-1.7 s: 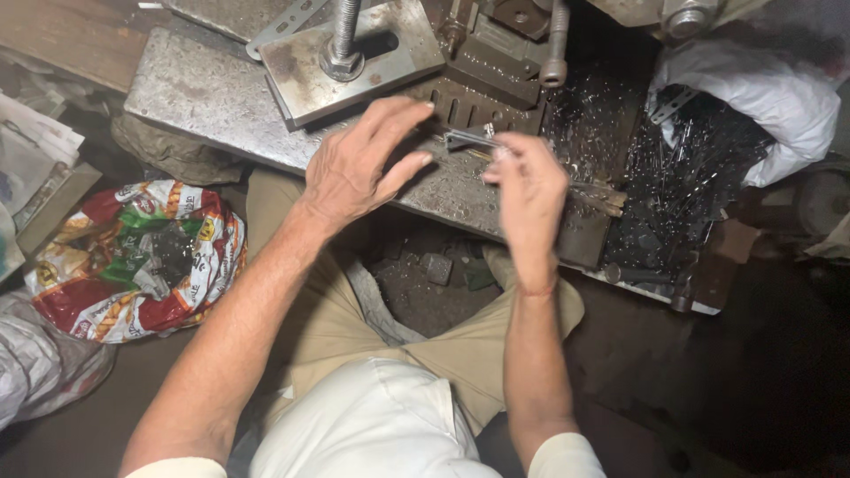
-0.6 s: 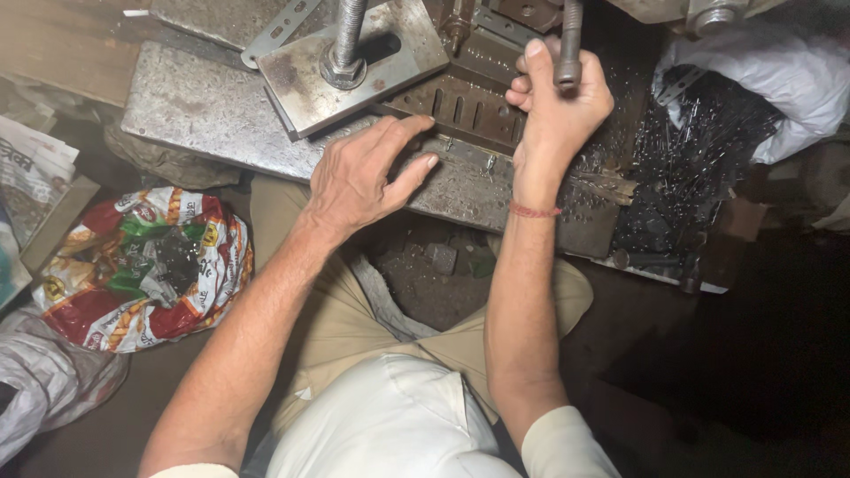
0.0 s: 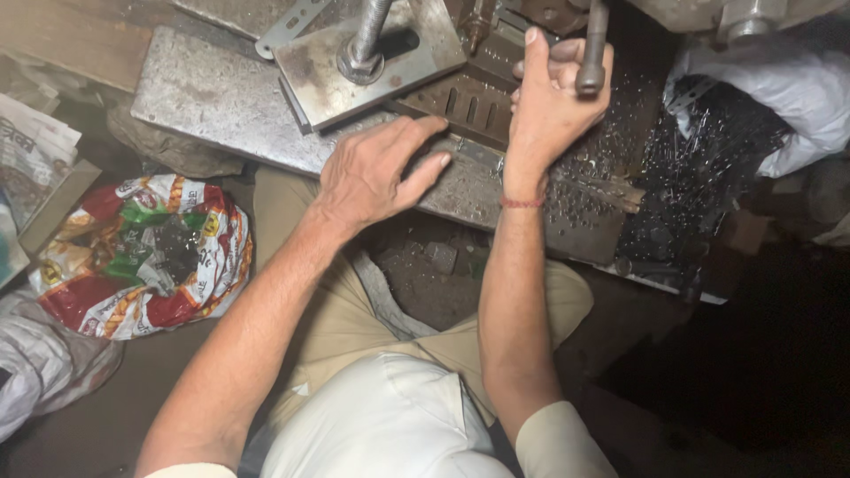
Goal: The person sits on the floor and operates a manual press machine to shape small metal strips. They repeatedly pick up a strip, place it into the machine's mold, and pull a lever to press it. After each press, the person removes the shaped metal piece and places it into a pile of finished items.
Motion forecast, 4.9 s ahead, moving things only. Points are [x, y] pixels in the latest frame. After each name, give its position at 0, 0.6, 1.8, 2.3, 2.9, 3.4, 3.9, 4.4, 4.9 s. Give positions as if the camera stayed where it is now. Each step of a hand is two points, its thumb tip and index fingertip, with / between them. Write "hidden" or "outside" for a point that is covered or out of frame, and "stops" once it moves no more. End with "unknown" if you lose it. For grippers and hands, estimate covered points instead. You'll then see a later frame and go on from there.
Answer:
small perforated metal strip: [515, 24] hidden hidden hidden [521, 33] [499, 96] [493, 125] stops
small perforated metal strip: hidden hidden [473, 217] [595, 93] [555, 112] [543, 98] [477, 144] [470, 148] [534, 32]
left hand: [443, 161]/[438, 125] [452, 158]/[451, 139] [476, 201]/[483, 191] [449, 139]/[445, 111] [446, 141]/[440, 101] [442, 140]/[438, 107] [447, 155]/[448, 138] [450, 159]/[454, 121] [448, 157]/[447, 118]
right hand: [532, 32]/[555, 52] [641, 151]/[647, 149] [472, 232]/[478, 213] [589, 121]/[603, 90] [565, 132]/[572, 116] [559, 116]/[561, 106] [493, 160]/[497, 149] [503, 164]/[513, 149] [565, 49]/[576, 59]

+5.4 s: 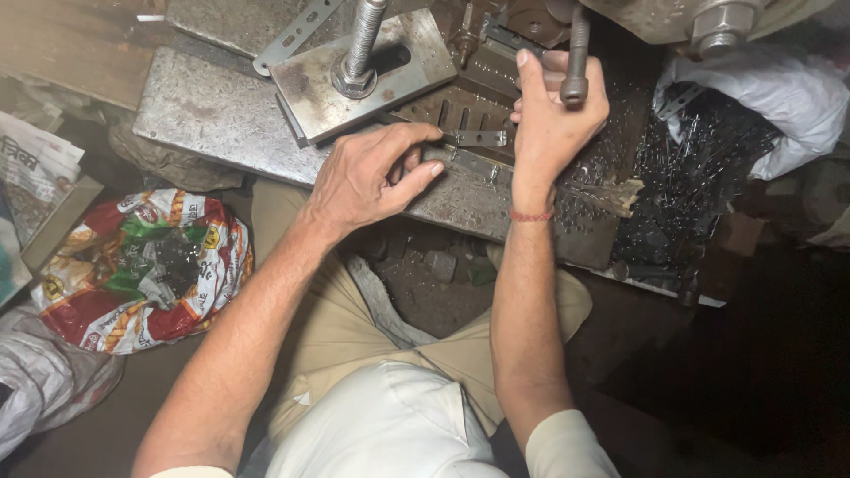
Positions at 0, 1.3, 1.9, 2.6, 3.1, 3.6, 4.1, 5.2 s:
small perforated metal strip: [474, 163] [474, 169] [378, 221] hidden hidden hidden hidden hidden
small perforated metal strip: [481, 137] [459, 158] [370, 224] hidden hidden hidden hidden hidden
small perforated metal strip: hidden hidden hidden hidden hidden hidden [588, 131] [458, 308]
left hand: [437, 172]/[434, 134] [440, 168]/[436, 162] [373, 240]/[362, 231] [163, 256]/[147, 256] [174, 249]/[157, 247] [183, 257]/[167, 256] [181, 266]/[168, 263] [459, 321]/[468, 303]
right hand: [526, 52]/[544, 61] [495, 172]/[505, 170] [562, 183]/[572, 168] [571, 132]/[574, 101] [575, 110]/[582, 75] [553, 111]/[563, 70] [607, 133]/[616, 118] [477, 260]/[477, 256]

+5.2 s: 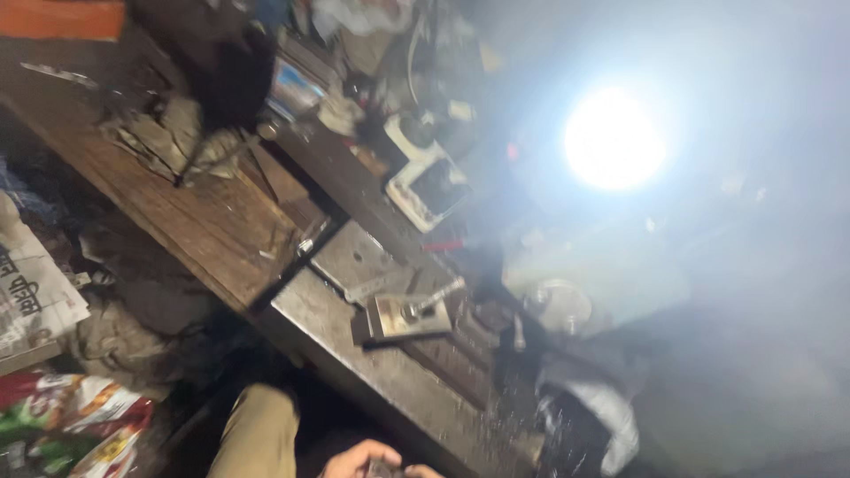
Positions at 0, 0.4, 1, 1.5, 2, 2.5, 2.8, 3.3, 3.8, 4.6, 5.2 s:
small perforated metal strip: [382, 469] [397, 443] [419, 403] [441, 362] [504, 388] [533, 356] [549, 338] [511, 333] [535, 341] [459, 347] [491, 310]

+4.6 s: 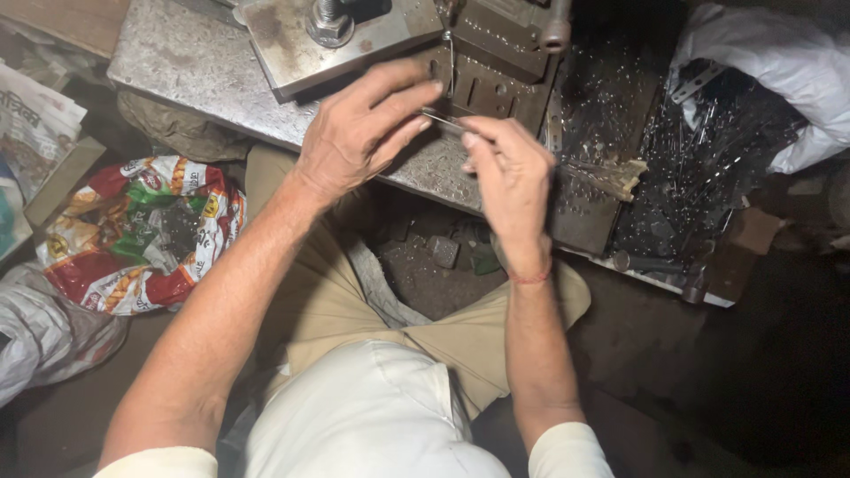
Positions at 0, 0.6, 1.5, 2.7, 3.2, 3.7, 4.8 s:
small perforated metal strip: [450, 64] [450, 64] [450, 64] hidden [296, 200] hidden hidden
small perforated metal strip: [446, 122] [518, 31] [512, 6] hidden hidden hidden hidden
left hand: [423, 124]/[425, 90] [428, 130]/[426, 79] [421, 129]/[421, 89] [446, 100]/[450, 90] [284, 214]/[279, 203] [152, 216]/[104, 198] [396, 103]/[386, 74]
right hand: [470, 139]/[464, 123] [556, 64]/[569, 62] [535, 8]/[543, 23] [582, 159]/[597, 151] [570, 132]/[580, 131] [507, 242]/[516, 229] [560, 17]/outside

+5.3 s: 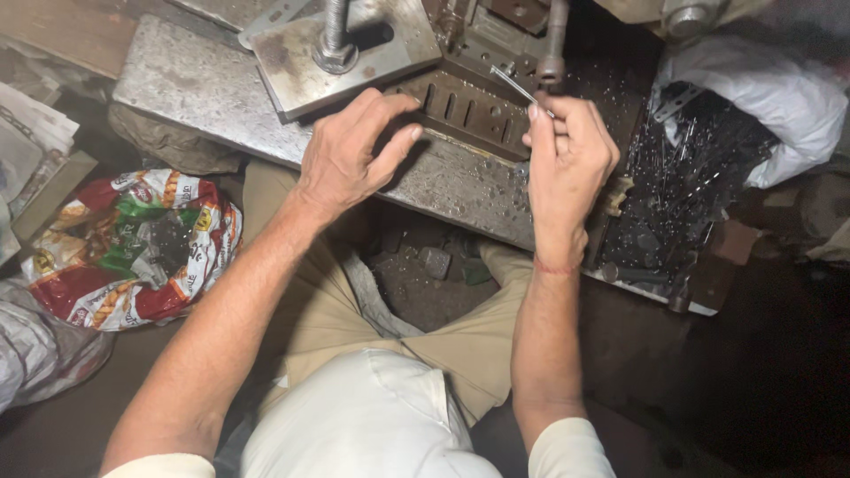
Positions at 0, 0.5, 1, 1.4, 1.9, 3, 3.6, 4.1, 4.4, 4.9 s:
small perforated metal strip: [489, 56] [489, 56] [489, 56] [489, 56] [489, 56] [489, 56] [336, 149] [208, 227] hidden hidden
small perforated metal strip: [518, 88] [451, 139] [503, 30] [498, 26] hidden hidden hidden hidden hidden hidden
small perforated metal strip: hidden hidden hidden hidden hidden [524, 98] [506, 162] [506, 170] [473, 212] [485, 176]
left hand: [421, 132]/[412, 100] [423, 148]/[420, 118] [425, 149]/[424, 110] [423, 149]/[421, 110] [421, 141]/[418, 111] [420, 134]/[419, 117] [409, 128]/[439, 95] [232, 244]/[204, 217] [157, 242]/[99, 207] [440, 174]/[443, 130]
right hand: [536, 108]/[540, 101] [483, 149]/[495, 135] [533, 45]/[546, 52] [519, 37]/[542, 45] [565, 123]/[580, 132] [532, 114]/[536, 109] [513, 180]/[521, 168] [514, 189]/[521, 180] [482, 223]/[489, 214] [483, 207]/[497, 182]

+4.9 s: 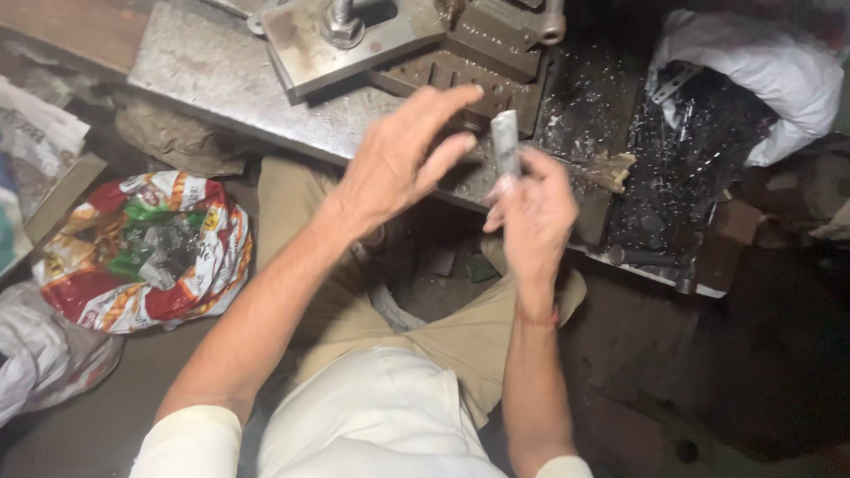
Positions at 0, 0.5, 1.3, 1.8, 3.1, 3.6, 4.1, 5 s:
small perforated metal strip: [506, 149] [552, 36] hidden hidden hidden [470, 122] [460, 114] [464, 118]
left hand: [464, 141]/[467, 95] [439, 104]/[437, 64] [441, 108]/[442, 81] [439, 108]/[440, 86] [440, 104]/[438, 85] [445, 118]/[447, 103] [439, 108]/[439, 83] [437, 111]/[440, 86]
right hand: [505, 180]/[518, 155] [558, 61]/[558, 29] [549, 45]/[550, 49] [567, 23]/[568, 21] [566, 34]/[570, 61] [482, 132]/[488, 110] stops

